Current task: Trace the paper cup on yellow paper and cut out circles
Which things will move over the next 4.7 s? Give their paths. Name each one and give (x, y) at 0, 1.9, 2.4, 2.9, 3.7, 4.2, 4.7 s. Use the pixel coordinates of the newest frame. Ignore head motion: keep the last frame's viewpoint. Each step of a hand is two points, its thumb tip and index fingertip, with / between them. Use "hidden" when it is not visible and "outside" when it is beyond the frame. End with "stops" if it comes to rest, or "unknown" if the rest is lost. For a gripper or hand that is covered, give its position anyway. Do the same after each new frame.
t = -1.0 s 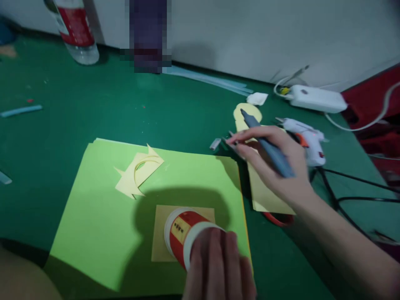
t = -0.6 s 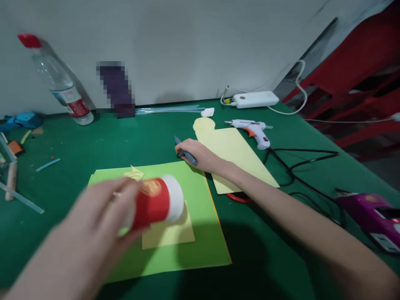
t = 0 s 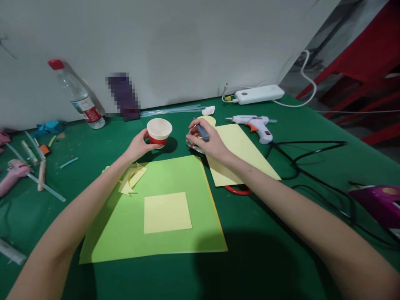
red and white paper cup: (159, 133) (138, 129) (138, 129) (138, 129) (157, 113) (161, 117) (161, 117)
gray-blue pen: (202, 132) (211, 142) (152, 144) stops
large yellow paper sheet: (241, 156) (241, 156) (241, 156) (226, 155) (231, 150) hidden hidden
left hand: (163, 145)/(157, 130) (148, 162)/(160, 157) unknown
right hand: (187, 137)/(191, 130) (194, 127)/(188, 141) (175, 147)/(171, 138) (234, 153)/(239, 144) (249, 146)/(247, 141) unknown

